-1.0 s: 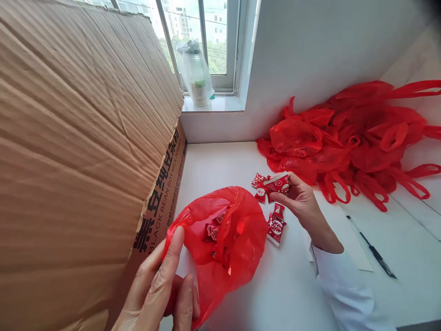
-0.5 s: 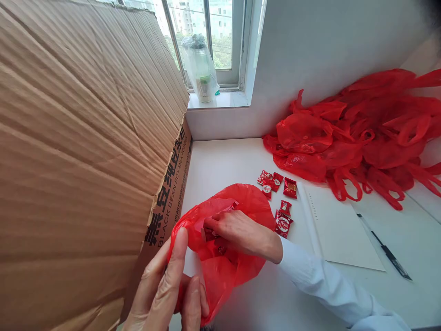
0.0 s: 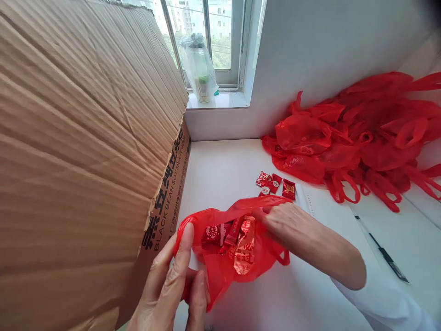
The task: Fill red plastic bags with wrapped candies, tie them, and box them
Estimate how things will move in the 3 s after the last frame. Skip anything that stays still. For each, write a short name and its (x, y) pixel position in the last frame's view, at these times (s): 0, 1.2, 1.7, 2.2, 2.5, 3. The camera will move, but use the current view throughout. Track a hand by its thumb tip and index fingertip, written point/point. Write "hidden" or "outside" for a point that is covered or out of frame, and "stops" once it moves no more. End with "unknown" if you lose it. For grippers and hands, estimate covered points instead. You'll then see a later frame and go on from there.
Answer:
red plastic bag of candies: (233, 244) (249, 214) (271, 201) (250, 224) (246, 211) (235, 222)
left hand: (197, 271)/(188, 236) (236, 235)/(220, 216) (261, 207)/(237, 158) (247, 193)/(248, 210) (238, 175)/(244, 189) (249, 204)/(249, 202)
right hand: (273, 227)/(257, 230) (286, 198)/(273, 172) (321, 171)/(312, 164) (265, 198)/(244, 191) (260, 169)/(258, 175) (253, 236)/(252, 243)

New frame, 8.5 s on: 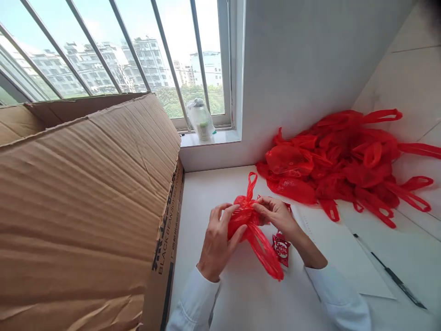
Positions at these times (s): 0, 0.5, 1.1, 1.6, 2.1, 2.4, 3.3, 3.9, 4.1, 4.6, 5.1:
red plastic bag of candies: (245, 219) (234, 232) (231, 231) (228, 232) (230, 224) (234, 230) (234, 233) (227, 236) (231, 235) (223, 228) (229, 237)
left hand: (240, 224)/(240, 207) (228, 227)/(233, 229) (219, 222)/(222, 219) (228, 228)/(232, 231) (205, 225)/(208, 224) (229, 248)/(241, 238) (218, 228)/(221, 222) (186, 268)/(199, 272) (219, 276)/(224, 247) (208, 248)/(201, 220) (204, 253)/(209, 225)
right hand: (254, 206)/(257, 213) (244, 231)/(246, 232) (247, 218)/(253, 224) (241, 227)/(251, 230) (262, 210)/(265, 213) (250, 238)/(236, 235) (256, 223)/(246, 228) (252, 242)/(239, 203) (251, 240)/(239, 200) (250, 234)/(237, 204) (229, 244)/(217, 237)

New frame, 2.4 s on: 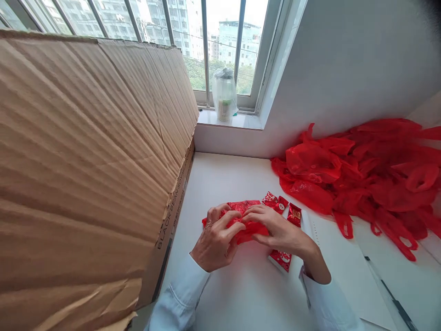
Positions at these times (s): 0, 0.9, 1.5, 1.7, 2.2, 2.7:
red plastic bag of candies: (240, 221) (243, 225) (232, 226) (237, 226) (230, 217) (233, 227)
left hand: (231, 238)/(247, 232) (226, 216)/(231, 211) (190, 254)/(203, 262) (224, 271)/(232, 239) (214, 236)/(215, 206) (209, 241)/(221, 212)
right hand: (256, 234)/(242, 227) (274, 222)/(260, 225) (254, 236)/(250, 194) (254, 234)/(251, 191) (255, 228)/(247, 195) (231, 233)/(219, 223)

